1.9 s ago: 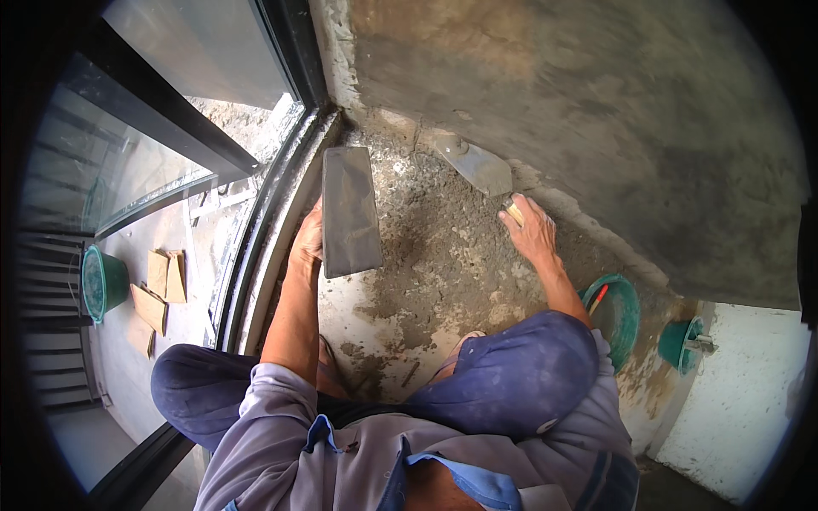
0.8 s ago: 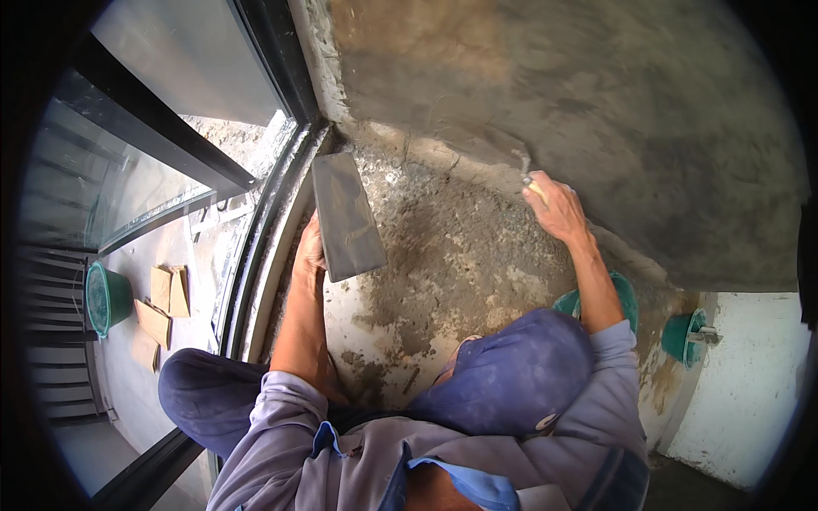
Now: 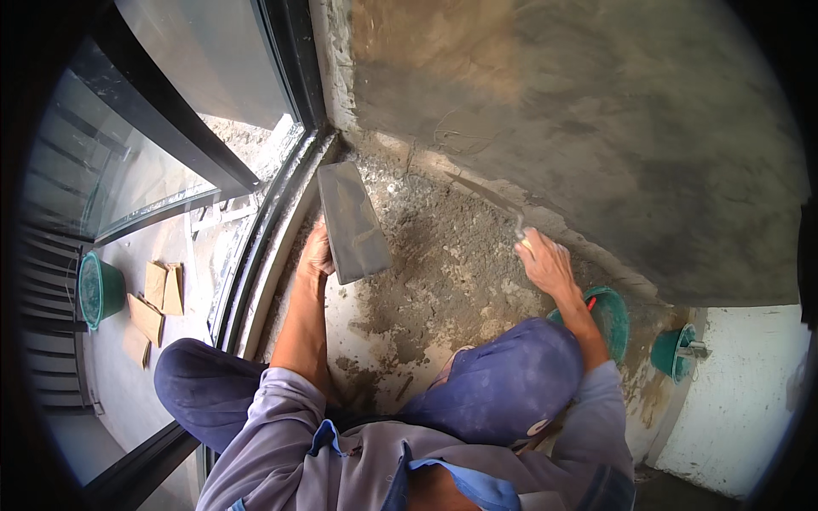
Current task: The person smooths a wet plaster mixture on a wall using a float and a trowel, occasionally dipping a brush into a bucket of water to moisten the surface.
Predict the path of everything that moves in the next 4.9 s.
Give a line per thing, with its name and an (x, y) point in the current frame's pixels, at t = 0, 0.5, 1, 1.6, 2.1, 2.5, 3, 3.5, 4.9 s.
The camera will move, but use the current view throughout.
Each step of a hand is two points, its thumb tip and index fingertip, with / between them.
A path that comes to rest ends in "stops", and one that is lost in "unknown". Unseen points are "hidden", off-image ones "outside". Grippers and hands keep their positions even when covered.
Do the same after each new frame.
dark rectangular plastering float: (351, 222) (353, 221) (356, 208) (382, 215) (373, 210) (371, 211) (380, 244) (333, 146) (294, 283)
pointed trowel with wooden handle: (501, 207) (517, 168) (493, 108) (449, 192) (479, 232) (451, 230) (454, 206) (504, 199) (451, 176)
left hand: (339, 213)/(347, 200) (339, 214)/(347, 201) (338, 199)/(353, 190) (369, 211)/(383, 205) (358, 201)/(373, 191) (361, 205)/(375, 194) (371, 223)/(376, 203) (335, 116)/(353, 116) (291, 266)/(318, 243)
right hand: (524, 245)/(532, 236) (531, 220)/(540, 212) (523, 167)/(534, 156) (491, 211)/(480, 234) (510, 263)/(507, 267) (469, 272)/(486, 258) (473, 248)/(489, 233) (509, 237)/(522, 221) (469, 202)/(482, 198)

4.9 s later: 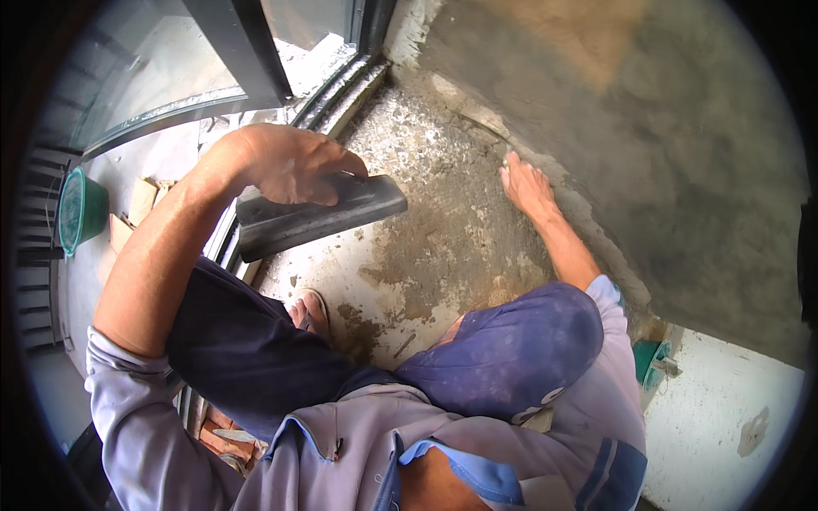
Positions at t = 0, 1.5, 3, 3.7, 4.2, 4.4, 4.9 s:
dark rectangular plastering float: (322, 216) (310, 208) (349, 200) (380, 197) (380, 200) (365, 212) (361, 220)
pointed trowel with wooden handle: (492, 135) (461, 111) (533, 154) (586, 211) (572, 216) (544, 190) (516, 177)
left hand: (323, 195)/(357, 174) (314, 192)/(340, 166) (358, 183)/(382, 163) (389, 179)/(407, 162) (387, 185)/(403, 171) (372, 190)/(393, 185) (367, 207)/(391, 205)
right hand: (506, 166)/(518, 166) (462, 143)/(475, 143) (544, 187)/(554, 180) (592, 241)/(601, 233) (578, 242)/(586, 238) (548, 218)/(557, 214) (524, 210)/(534, 204)

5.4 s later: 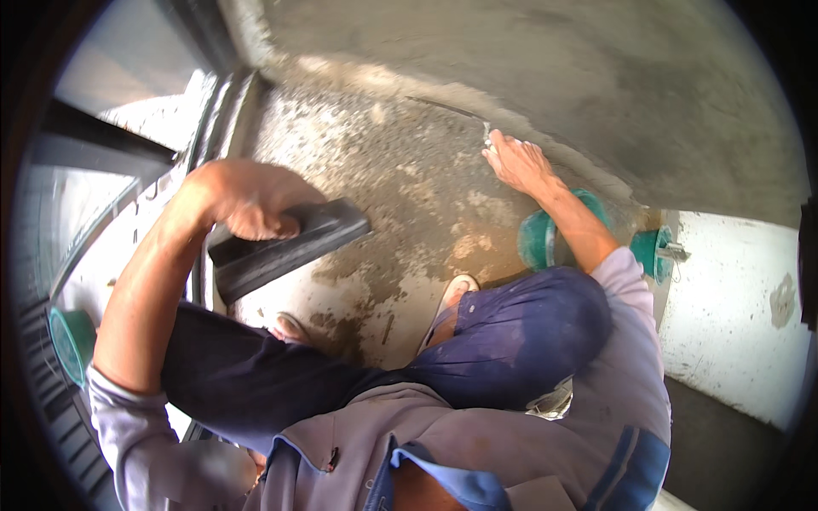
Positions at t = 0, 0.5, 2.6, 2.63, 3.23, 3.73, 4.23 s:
dark rectangular plastering float: (291, 248) (313, 240) (355, 246) (355, 248) (315, 248) (313, 225) (330, 205)
pointed trowel with wooden handle: (468, 116) (547, 140) (545, 150) (537, 143) (580, 163) (633, 217) (647, 216)
left hand: (291, 235)/(322, 209) (309, 217)/(328, 189) (351, 225)/(378, 196) (351, 226)/(378, 199) (310, 233)/(333, 203) (309, 210)/(333, 188) (326, 190)/(350, 176)
right hand: (488, 159)/(499, 149) (570, 169)/(577, 160) (558, 178)/(562, 171) (548, 171)/(553, 163) (588, 185)/(596, 178) (633, 228)/(638, 221) (642, 230)/(646, 221)

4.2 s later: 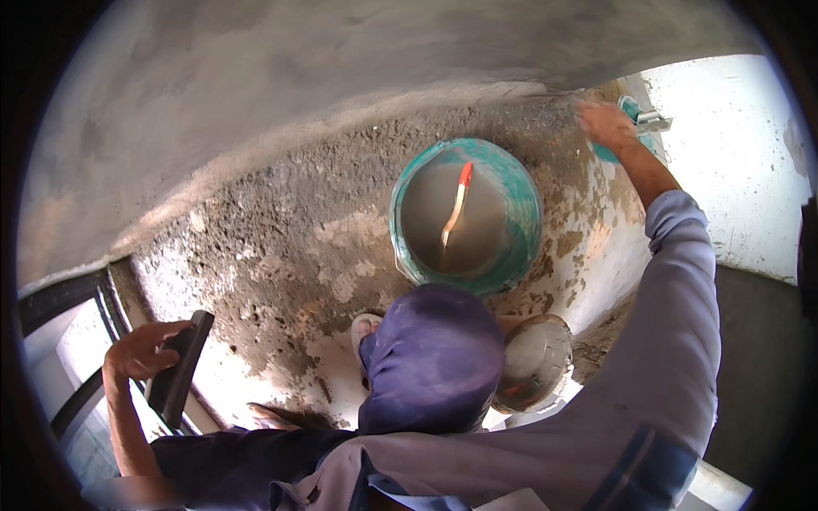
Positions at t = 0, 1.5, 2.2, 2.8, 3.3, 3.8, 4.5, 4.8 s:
dark rectangular plastering float: (182, 368) (184, 328) (187, 321) (179, 355) (177, 372) (177, 375) (180, 363) (176, 380)
pointed trowel with wooden handle: (569, 96) (570, 99) (545, 108) (526, 92) (543, 79) (560, 97) (539, 99) (428, 106)
left hand: (169, 364)/(183, 328) (185, 325)/(186, 286) (185, 320)/(189, 279) (175, 352)/(176, 310) (174, 368)/(173, 326) (174, 374)/(171, 336) (177, 361)/(174, 320) (173, 376)/(171, 334)
right hand: (572, 118)/(572, 102) (535, 98)/(513, 97) (512, 107)/(493, 103) (479, 94)/(458, 87) (508, 81)/(480, 72) (529, 99)/(512, 93) (519, 105)/(503, 104) (434, 110)/(412, 109)

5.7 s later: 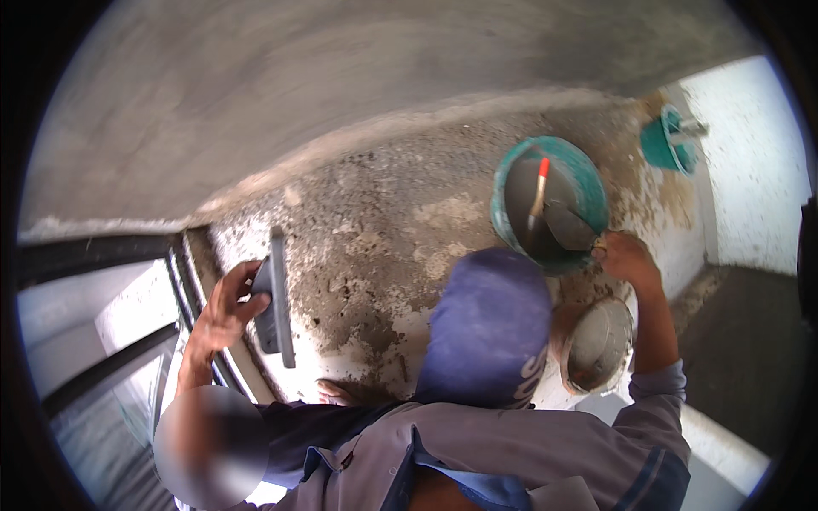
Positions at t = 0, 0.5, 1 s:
dark rectangular plastering float: (276, 298) (321, 254) (496, 175)
pointed trowel with wooden handle: (574, 231) (577, 241) (581, 254)
left hand: (267, 301)/(262, 269) (290, 268)/(304, 237) (335, 263)/(350, 230)
right hand: (597, 253)/(603, 244) (446, 222)/(427, 232) (520, 173)/(493, 127)

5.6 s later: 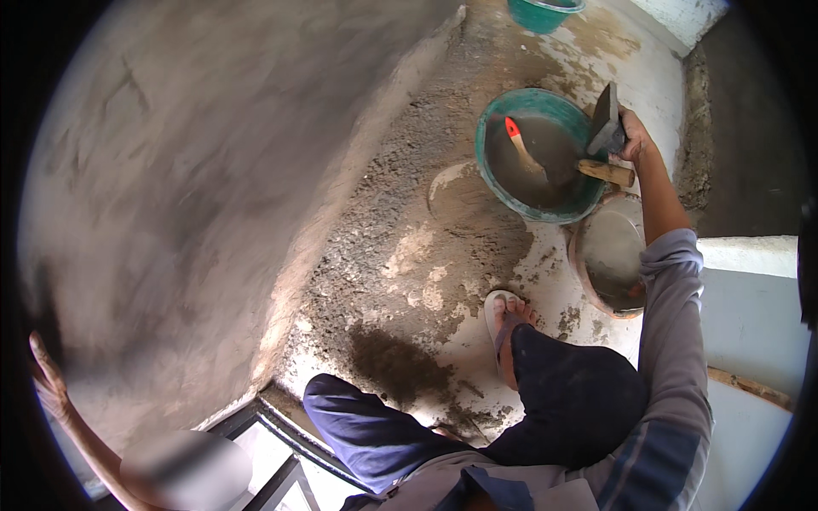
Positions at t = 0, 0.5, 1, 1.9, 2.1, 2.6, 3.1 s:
dark rectangular plastering float: (605, 123) (571, 163) (555, 187) (339, 116) (342, 111) (378, 60) (406, 22)
right hand: (611, 103)/(595, 116) (546, 133)/(560, 116) (541, 171)/(541, 161) (380, 76)/(399, 63) (352, 109)/(369, 90) (393, 50)/(411, 38) outside

